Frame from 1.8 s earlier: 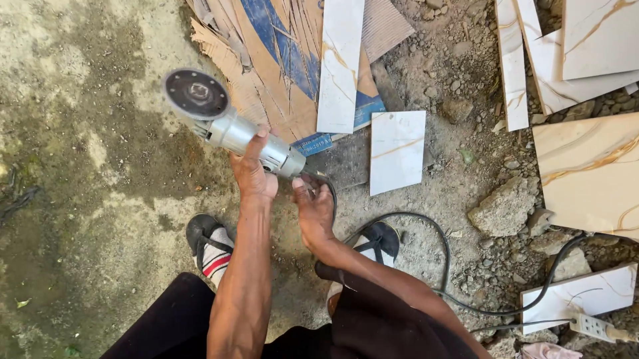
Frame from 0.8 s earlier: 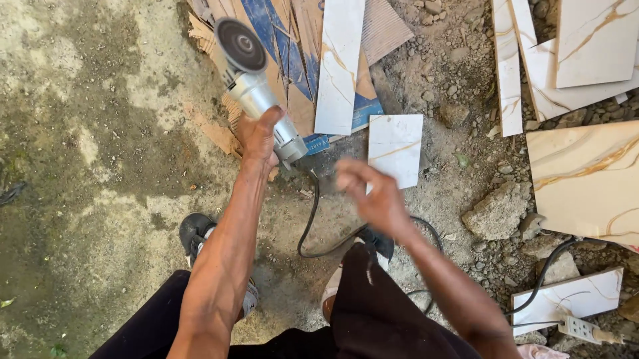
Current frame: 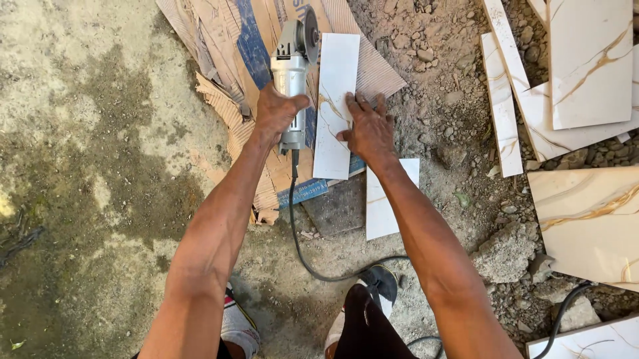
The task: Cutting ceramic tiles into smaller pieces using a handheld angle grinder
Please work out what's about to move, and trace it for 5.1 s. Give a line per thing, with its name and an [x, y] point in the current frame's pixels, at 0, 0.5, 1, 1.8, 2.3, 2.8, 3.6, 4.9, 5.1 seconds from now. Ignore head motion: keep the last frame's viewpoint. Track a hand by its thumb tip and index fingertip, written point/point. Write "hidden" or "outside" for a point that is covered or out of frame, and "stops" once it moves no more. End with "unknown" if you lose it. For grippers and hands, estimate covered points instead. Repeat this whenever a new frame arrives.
silver corded angle grinder: [292, 78] [298, 65] [295, 58] [295, 58] [294, 62] [295, 68] [297, 77] [303, 92] [304, 94]
left hand: [313, 105]/[288, 84] [316, 84]/[295, 73] [313, 76]/[297, 67] [316, 75]/[295, 67] [315, 76]/[295, 73] [314, 80]/[297, 81] [315, 92]/[302, 93] [322, 109]/[301, 104] [322, 112]/[302, 107]

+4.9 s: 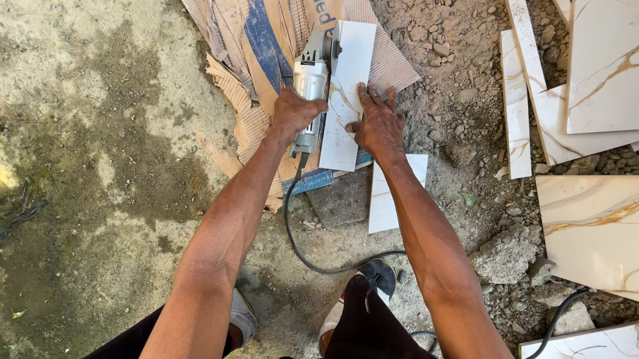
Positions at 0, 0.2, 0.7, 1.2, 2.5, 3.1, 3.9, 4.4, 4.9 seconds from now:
silver corded angle grinder: [312, 88] [313, 90] [312, 95] [312, 102] [308, 124] [308, 137] [307, 150] [305, 155] [302, 164]
left hand: [330, 107]/[308, 100] [329, 111]/[309, 103] [328, 116]/[305, 104] [326, 121]/[307, 111] [320, 142]/[305, 129] [318, 155]/[305, 142] [317, 166]/[303, 155] [315, 173]/[302, 159] [313, 182]/[299, 165]

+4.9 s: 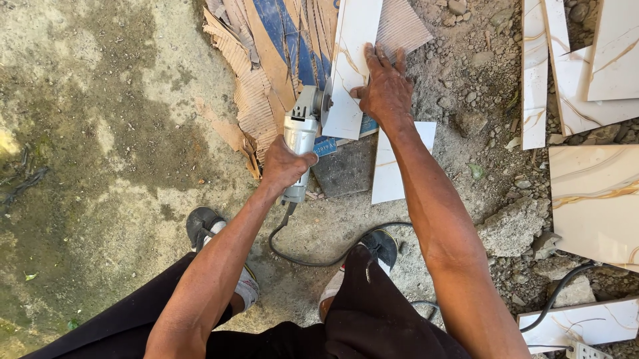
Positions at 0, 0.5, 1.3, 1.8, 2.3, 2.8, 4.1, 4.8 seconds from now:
silver corded angle grinder: [301, 142] [301, 149] [301, 151] [299, 150] [300, 151] [300, 152] [286, 124] [258, 25]
left hand: [312, 160]/[298, 142] [313, 166]/[298, 149] [313, 168]/[301, 152] [311, 167]/[297, 150] [312, 169]/[297, 152] [312, 169]/[298, 152] [302, 147]/[286, 124] [293, 47]/[267, 42]
right hand: [355, 92]/[368, 46] [355, 88]/[368, 40] [354, 87]/[368, 41] [352, 87]/[365, 41] [353, 87]/[366, 41] [354, 89]/[368, 42] [353, 103]/[365, 48] [353, 104]/[357, 47]

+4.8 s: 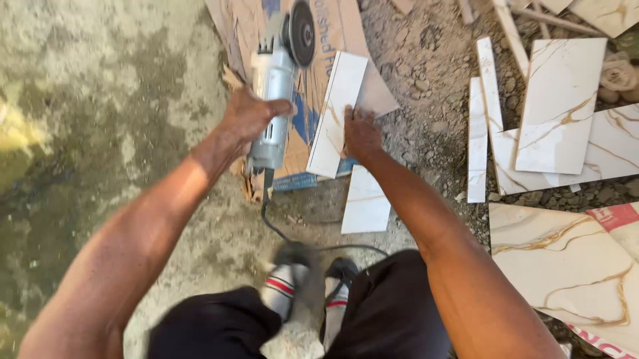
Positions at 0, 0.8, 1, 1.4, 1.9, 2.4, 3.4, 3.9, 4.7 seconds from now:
silver corded angle grinder: [275, 88] [300, 61] [300, 62] [304, 63] [303, 65] [301, 63] [300, 69] [301, 71] [298, 76]
left hand: [303, 112]/[278, 100] [312, 81]/[299, 74] [312, 80]/[300, 74] [316, 82]/[300, 75] [317, 82]/[297, 76] [313, 81]/[300, 81] [313, 87]/[301, 89] [312, 90]/[300, 91] [310, 93]/[298, 95]
right hand: [342, 155]/[351, 107] [340, 151]/[341, 103] [340, 151]/[341, 107] [335, 152]/[340, 107] [334, 151]/[339, 105] [334, 150]/[339, 104] stops

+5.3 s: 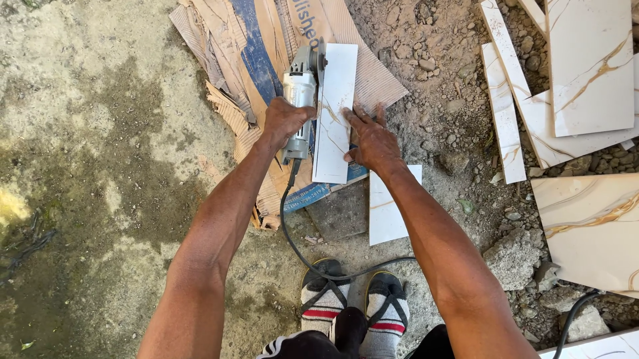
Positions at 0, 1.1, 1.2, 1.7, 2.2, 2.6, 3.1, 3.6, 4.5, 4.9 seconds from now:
silver corded angle grinder: [301, 101] [299, 113] [300, 114] [294, 120] [294, 128] [294, 133] [296, 140] [298, 146] [299, 154] [299, 158]
left hand: [317, 115]/[302, 114] [316, 129]/[299, 126] [317, 130]/[299, 127] [314, 136]/[292, 129] [314, 143]/[293, 137] [310, 149]/[294, 143] [312, 155]/[297, 150] [314, 161]/[298, 157] [314, 170]/[300, 168] [316, 174]/[299, 169]

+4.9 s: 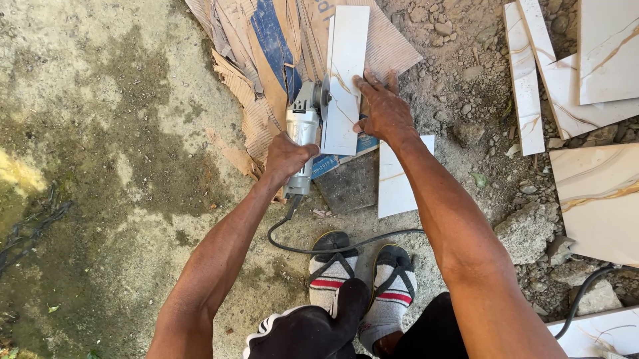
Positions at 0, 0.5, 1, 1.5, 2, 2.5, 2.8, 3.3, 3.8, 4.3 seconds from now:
silver corded angle grinder: [304, 136] [304, 143] [303, 152] [296, 152] [270, 121] [216, 147] [208, 147] [259, 82] [294, 64] [300, 68]
long white marble-patterned tile: [344, 81] [344, 81] [344, 81] [344, 81] [344, 81] [323, 61] [345, 55] [370, 41] [394, 59] [395, 65]
left hand: [321, 152]/[304, 147] [314, 160]/[307, 153] [315, 169]/[305, 157] [313, 170]/[295, 155] [281, 153]/[271, 136] [235, 167]/[225, 149] [226, 167]/[215, 152] [282, 103]/[263, 90] [309, 85]/[294, 70] [315, 89]/[300, 76]
right hand: [352, 130]/[356, 79] [363, 128]/[360, 77] [364, 124]/[361, 71] [361, 120]/[364, 64] [381, 88]/[341, 58] [359, 63]/[326, 61] [372, 83]/[357, 35] [371, 75]/[385, 22] [358, 79]/[363, 39] [357, 81]/[361, 45]

